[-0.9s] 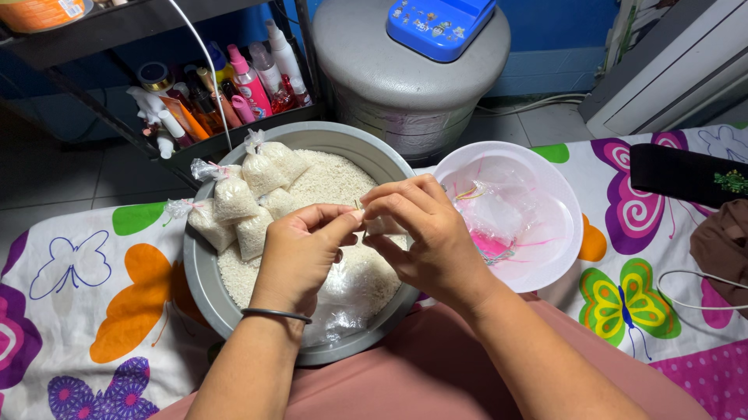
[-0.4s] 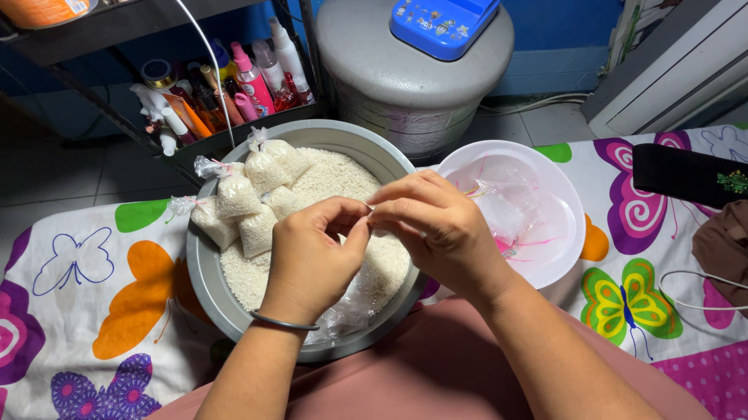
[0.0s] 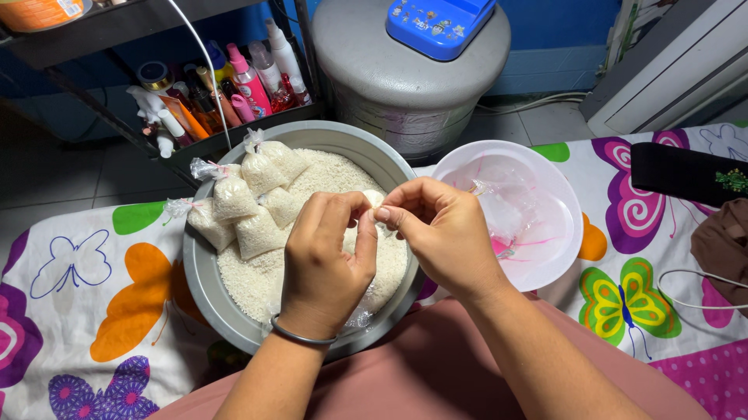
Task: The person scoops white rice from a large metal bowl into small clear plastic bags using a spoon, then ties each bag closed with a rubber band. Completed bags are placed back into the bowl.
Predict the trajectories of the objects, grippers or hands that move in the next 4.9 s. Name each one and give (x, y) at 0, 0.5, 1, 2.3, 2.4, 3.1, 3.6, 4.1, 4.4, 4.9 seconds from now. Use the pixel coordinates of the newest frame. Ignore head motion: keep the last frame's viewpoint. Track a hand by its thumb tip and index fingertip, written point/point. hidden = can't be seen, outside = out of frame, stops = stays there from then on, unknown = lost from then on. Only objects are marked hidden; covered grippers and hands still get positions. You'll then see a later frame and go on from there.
small clear bag of rice: (376, 222) (377, 229) (372, 232) (375, 227) (374, 230) (382, 231) (382, 231) (381, 230) (337, 222) (235, 265)
left hand: (369, 216)/(365, 204) (372, 217)/(373, 204) (364, 208)/(360, 201) (366, 217)/(366, 211) (363, 215)/(365, 212) (370, 215)/(372, 212) (374, 212)/(373, 205) (371, 207)/(365, 198) (307, 208)/(307, 206) (217, 240)/(217, 240)
right hand: (381, 208)/(383, 207) (388, 210)/(377, 216) (381, 214)/(377, 213) (384, 226)/(379, 205) (382, 225)/(377, 205) (387, 211)/(387, 198) (387, 211)/(382, 211) (391, 211)/(380, 212) (369, 221)/(366, 211) (350, 284)/(355, 270)

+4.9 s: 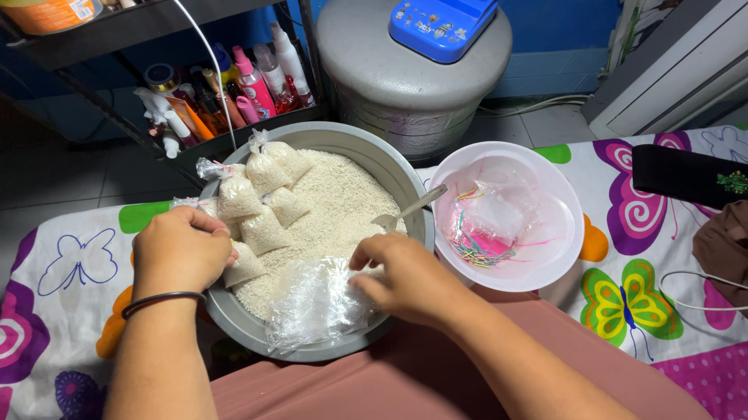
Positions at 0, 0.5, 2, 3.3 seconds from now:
empty clear plastic bag: (321, 292) (319, 247) (351, 238) (323, 221)
metal spoon: (409, 209) (409, 209) (409, 209) (394, 212)
left hand: (223, 240)/(223, 240) (300, 219)/(292, 210) (348, 204)/(348, 205) (306, 214)/(319, 205)
right hand: (354, 284)/(359, 270) (359, 267)/(357, 260) (357, 230)/(361, 215) (401, 195)/(397, 204)

